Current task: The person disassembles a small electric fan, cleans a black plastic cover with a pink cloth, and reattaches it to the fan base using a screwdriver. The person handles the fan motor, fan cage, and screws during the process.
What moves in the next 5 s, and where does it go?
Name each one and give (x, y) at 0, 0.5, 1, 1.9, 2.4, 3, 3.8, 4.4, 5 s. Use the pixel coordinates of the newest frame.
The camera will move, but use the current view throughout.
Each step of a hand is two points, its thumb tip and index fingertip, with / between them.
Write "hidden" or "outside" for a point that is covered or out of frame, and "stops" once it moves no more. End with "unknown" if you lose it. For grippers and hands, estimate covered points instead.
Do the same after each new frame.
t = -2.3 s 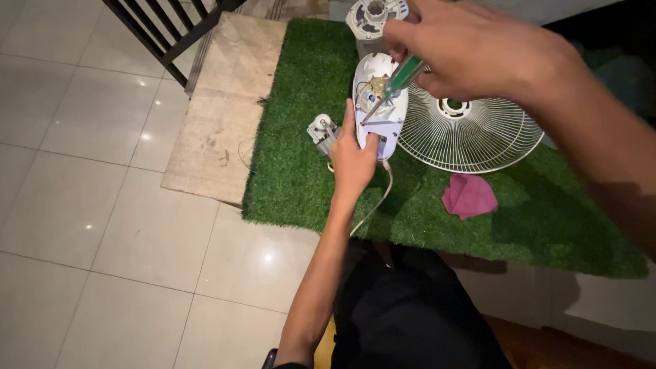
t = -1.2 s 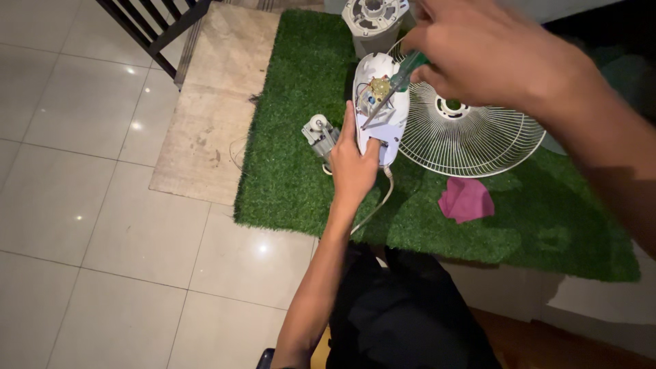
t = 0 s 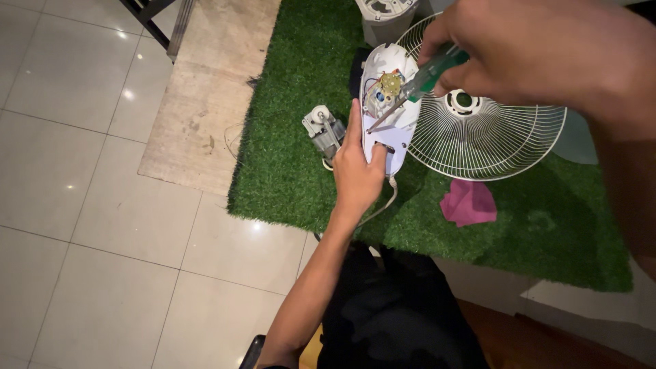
green-handled screwdriver: (412, 90) (409, 93) (402, 91) (404, 104) (399, 118) (382, 140) (441, 164) (416, 165) (417, 166)
fan base with attached motor: (391, 107) (390, 107) (388, 105) (388, 109) (388, 111) (372, 105) (346, 131) (333, 135) (254, 149)
left hand: (377, 144)/(351, 98) (376, 145)/(351, 100) (376, 146)/(352, 103) (375, 145)/(350, 101) (372, 145)/(351, 103) (350, 154)/(317, 112) (321, 187)/(320, 156) (307, 193)/(311, 165) (226, 173)/(242, 161)
right hand: (447, 86)/(434, 51) (434, 89)/(439, 55) (410, 19)/(435, 24) (431, 111)/(440, 74) (425, 125)/(429, 93) (399, 140)/(430, 144) (451, 174)/(457, 179) (420, 178)/(429, 173) (420, 179)/(431, 173)

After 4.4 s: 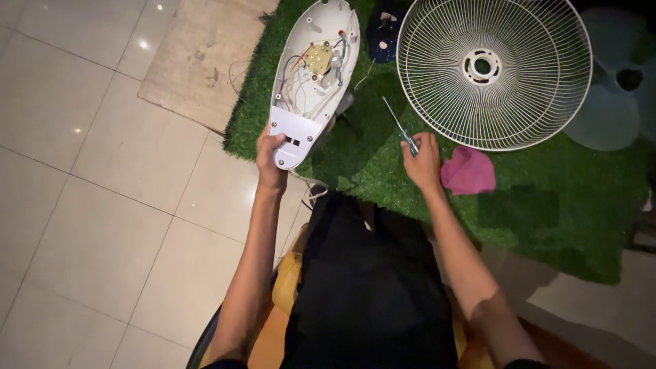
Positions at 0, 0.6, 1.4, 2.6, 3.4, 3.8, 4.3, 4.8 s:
green-handled screwdriver: (403, 130) (402, 131) (405, 131) (407, 107) stops
fan base with attached motor: (314, 82) (238, 91) (220, 80) stops
left hand: (279, 137)/(288, 111) (206, 112)/(223, 103) (187, 119)/(193, 113) (387, 49)/(387, 25) (397, 40)/(397, 26) (390, 46)/(393, 32) (386, 47)/(389, 32) (383, 49)/(388, 43)
right hand: (405, 144)/(415, 141) (404, 145)/(416, 140) (406, 148)/(417, 137) (373, 114)/(374, 97) (370, 115)/(372, 101) stops

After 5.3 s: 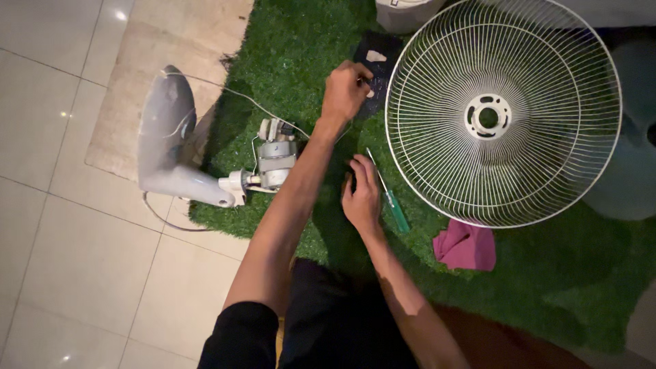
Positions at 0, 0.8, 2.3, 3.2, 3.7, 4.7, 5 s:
black plastic cover: (376, 72) (376, 72) (376, 72) (366, 67) (361, 80) (414, 208) (412, 224)
pink cloth: (465, 246) (465, 246) (465, 246) (465, 246) (465, 246) (455, 237) (458, 232)
small dark screws: hidden (339, 188) hidden hidden (335, 201) stops
left hand: (364, 88)/(368, 75) (344, 188)/(342, 175) (339, 179)/(338, 161) (368, 102)/(337, 82) (345, 105)/(328, 99) (381, 226)/(377, 216) (379, 235)/(378, 225)
right hand: (349, 175)/(352, 161) (372, 170)/(348, 169) (381, 170)/(369, 160) (368, 172)/(370, 154) (372, 174)/(375, 155) (445, 254)/(491, 234) (430, 250)/(467, 230)

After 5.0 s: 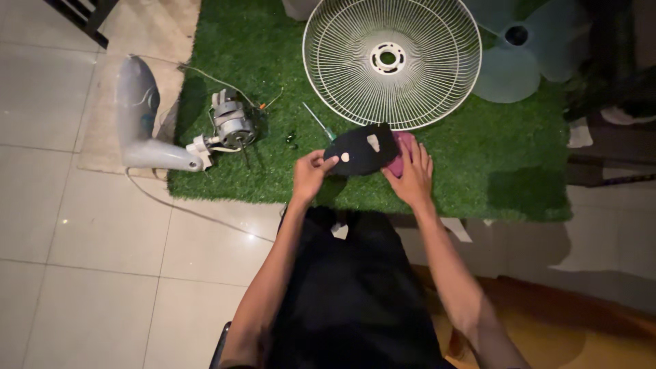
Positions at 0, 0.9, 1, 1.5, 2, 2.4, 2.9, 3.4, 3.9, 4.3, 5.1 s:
black plastic cover: (361, 150) (411, 165) (413, 166) (405, 164) (400, 165) (402, 166) (409, 159) (397, 162) (411, 159) (397, 161) (415, 157)
pink cloth: (402, 152) (498, 149) (492, 149) (431, 153) (431, 154) (442, 153) (397, 168) (425, 156) (377, 173) (414, 155) (395, 162)
left hand: (335, 160)/(334, 156) (373, 184)/(394, 172) (375, 188)/(396, 171) (382, 190)/(378, 156) (379, 193)/(379, 160) (383, 192)/(378, 161) (381, 188)/(377, 159) (381, 189)/(362, 144) stops
right hand: (384, 170)/(403, 140) (497, 158)/(507, 148) (491, 161)/(502, 146) (437, 166)/(440, 142) (431, 166)/(437, 146) (437, 159)/(442, 144) (394, 182)/(388, 172) (423, 171)/(426, 147) (386, 188)/(380, 163) (415, 168)/(421, 145) (395, 176)/(394, 154)

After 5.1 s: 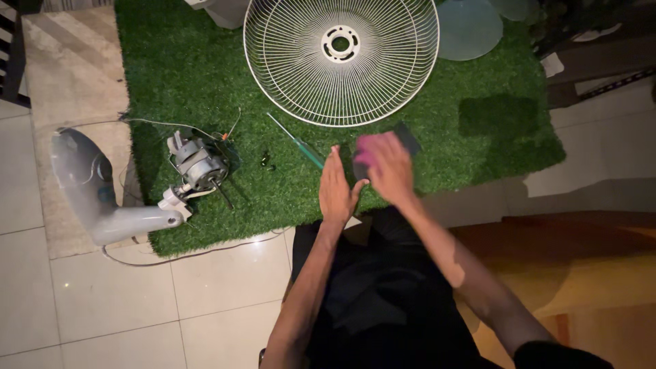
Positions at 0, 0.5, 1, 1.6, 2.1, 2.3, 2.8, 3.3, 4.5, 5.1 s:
black plastic cover: (390, 148) (380, 157) (389, 148) (387, 149) (377, 152) (384, 154) (377, 155) (384, 148) (367, 158) (375, 155)
pink cloth: (371, 151) (398, 128) (358, 160) (362, 170) (393, 161) (363, 176) (381, 168) (366, 159) (385, 137) (397, 126)
left hand: (365, 184)/(332, 149) (369, 183)/(330, 150) (367, 182)/(327, 151) (361, 184)/(336, 151) (353, 191)/(349, 166) (350, 192)/(328, 160) (347, 202)/(330, 163) (350, 204)/(341, 170) (351, 203)/(351, 177) (351, 202)/(351, 177)
right hand: (374, 167)/(368, 145) (403, 142)/(398, 119) (365, 172)/(351, 157) (374, 186)/(362, 163) (399, 179)/(389, 161) (371, 193)/(358, 177) (384, 192)/(373, 170) (375, 175)/(359, 162) (380, 154)/(378, 132) (397, 146)/(391, 123)

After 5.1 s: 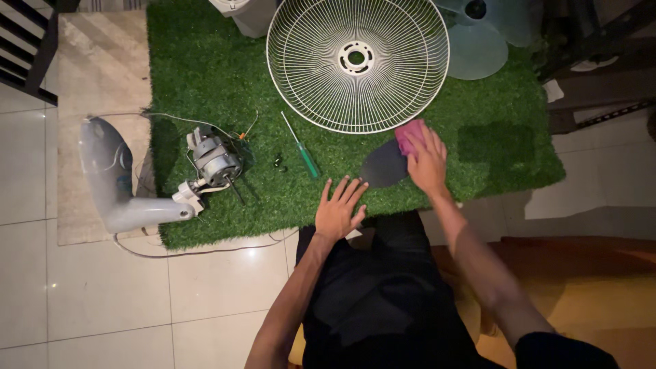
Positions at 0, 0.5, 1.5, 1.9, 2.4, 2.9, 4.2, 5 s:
black plastic cover: (390, 163) (399, 154) (392, 160) (398, 154) (393, 166) (400, 160) stops
pink cloth: (411, 136) (369, 164) (419, 138) (385, 175) (410, 172) (380, 180) (366, 163) (370, 161)
left hand: (363, 207)/(366, 183) (364, 206)/(365, 182) (364, 206)/(366, 182) (365, 205)/(366, 181) (362, 204)/(343, 167) (360, 203)/(341, 166) (364, 205)/(351, 169) (364, 207)/(367, 186)
right hand: (410, 156)/(406, 133) (378, 185)/(363, 165) (422, 159)/(413, 135) (385, 200)/(377, 177) (414, 194)/(400, 178) (389, 200)/(374, 186) (366, 184)/(358, 167) (371, 181)/(362, 160)

